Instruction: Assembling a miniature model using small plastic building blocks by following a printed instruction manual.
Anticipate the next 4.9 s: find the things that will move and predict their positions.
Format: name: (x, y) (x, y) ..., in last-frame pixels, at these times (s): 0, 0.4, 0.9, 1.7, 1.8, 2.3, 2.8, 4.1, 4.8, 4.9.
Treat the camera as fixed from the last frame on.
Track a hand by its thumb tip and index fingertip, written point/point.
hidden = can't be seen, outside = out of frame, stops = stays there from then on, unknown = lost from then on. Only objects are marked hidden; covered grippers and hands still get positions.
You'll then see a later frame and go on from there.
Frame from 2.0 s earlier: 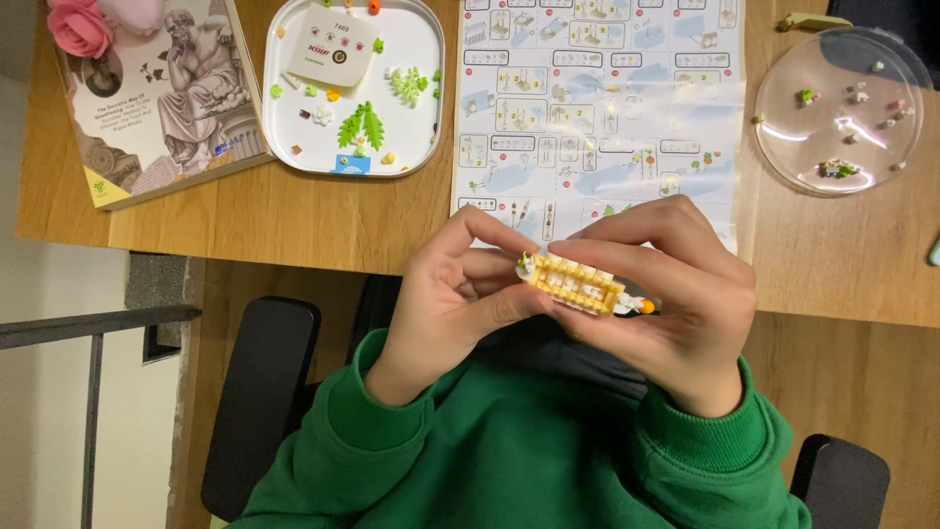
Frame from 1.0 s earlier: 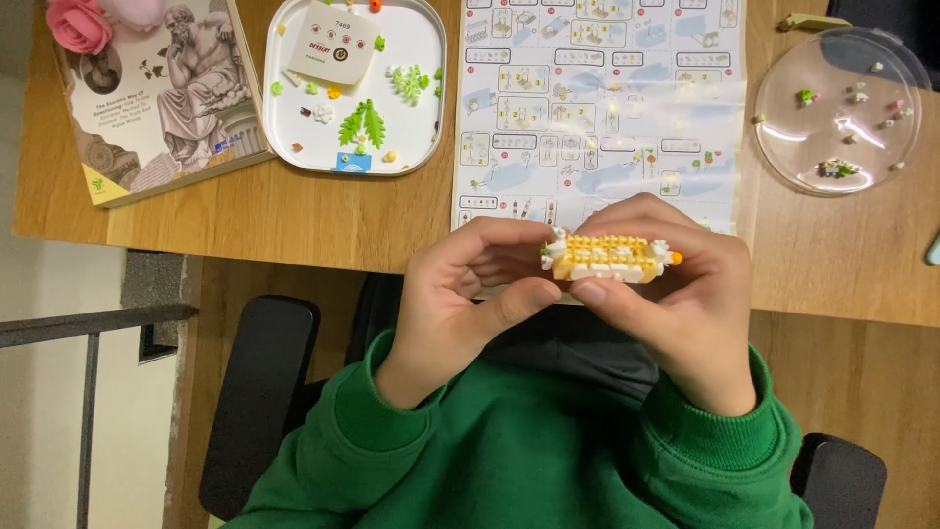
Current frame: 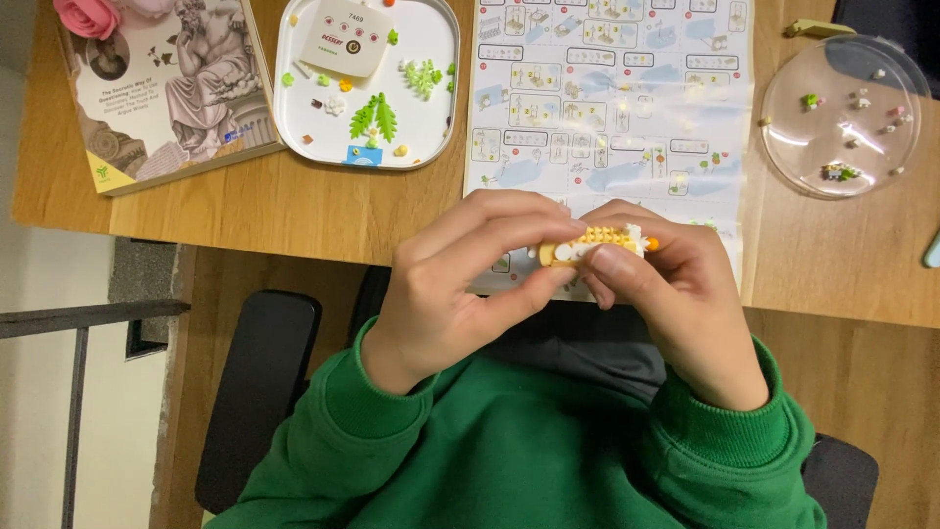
yellow and white building-block model: (590, 244) (587, 241) (581, 236) (585, 239) (583, 235) (585, 233) (590, 228) (579, 225) (582, 235) (582, 233)
left hand: (565, 262)/(573, 228) (557, 251)/(570, 223) (582, 267)/(575, 213) (589, 257)/(569, 212) (584, 253)/(567, 209) (595, 258)/(577, 207) (585, 249)/(566, 206) (576, 254)/(562, 207) (576, 263)/(572, 216) (578, 269)/(572, 213)
right hand: (593, 244)/(596, 296) (597, 237)/(573, 268) (613, 216)/(617, 281) (619, 192)/(611, 271) (618, 195)/(614, 273) (632, 189)/(604, 259) (683, 190)/(599, 232) (652, 182)/(592, 176) (573, 247)/(577, 226) (574, 242)/(573, 222)

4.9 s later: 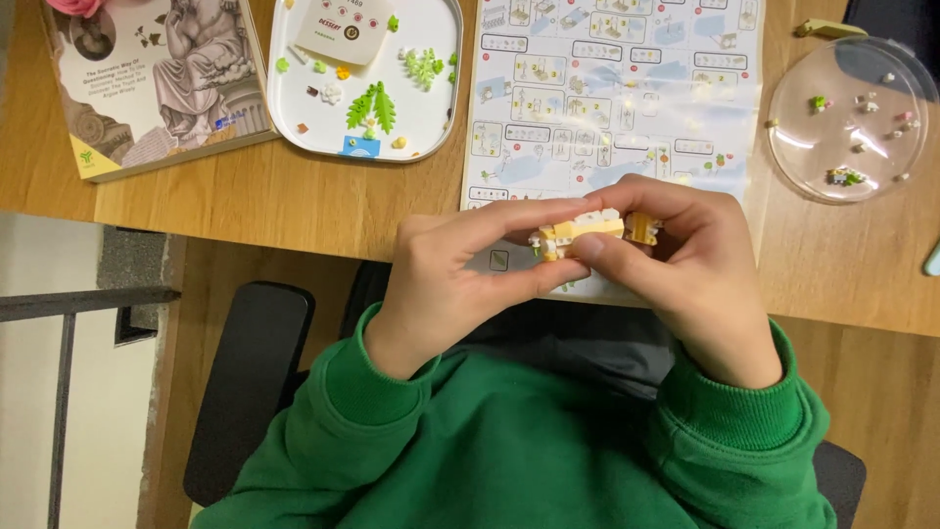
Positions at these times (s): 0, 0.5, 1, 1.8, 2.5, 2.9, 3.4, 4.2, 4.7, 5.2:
yellow and white building-block model: (586, 229) (587, 226) (593, 215) (591, 187) (577, 183) (575, 181) (578, 181) (613, 165) (645, 154) (651, 162)
left hand: (581, 265)/(577, 208) (581, 277)/(577, 202) (564, 232)/(589, 196) (554, 193)/(570, 169) (540, 188)/(558, 167) (532, 180)/(555, 158) (535, 165)/(556, 155) (583, 130)/(598, 144) (617, 117)/(632, 135) (624, 117)/(639, 137)
right hand: (577, 238)/(576, 217) (583, 230)/(577, 214) (579, 222)/(578, 203) (573, 189)/(585, 150) (575, 182)/(588, 168) (570, 185)/(591, 161) (574, 197)/(600, 163) (614, 177)/(629, 160) (713, 152)/(669, 161) (711, 166)/(679, 164)

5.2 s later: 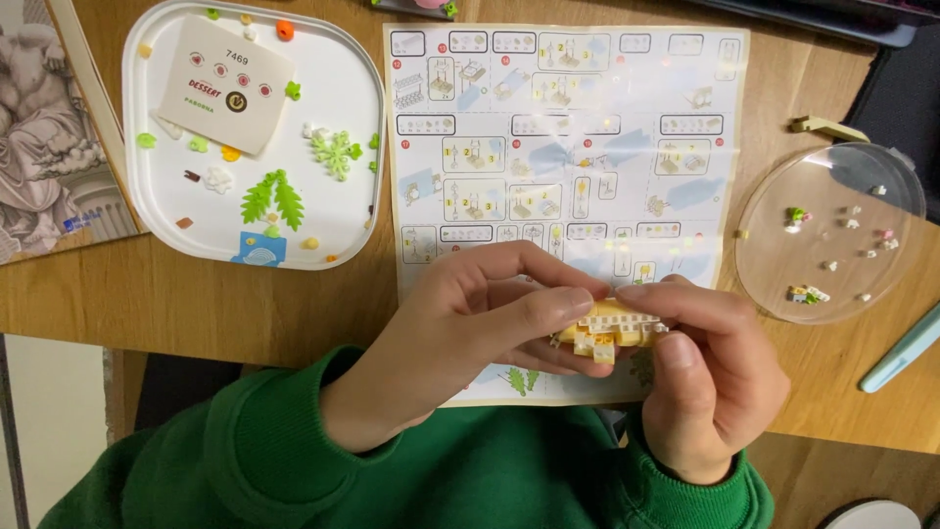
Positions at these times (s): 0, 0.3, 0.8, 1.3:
yellow and white building-block model: (611, 326) (610, 326) (608, 310) (620, 309)
left hand: (578, 304)/(599, 297) (580, 306)/(613, 289) (589, 282)/(615, 302) (608, 270)/(646, 294)
right hand: (678, 338)/(645, 302) (672, 336)/(660, 298) (658, 316)/(645, 281) (665, 324)/(663, 285)

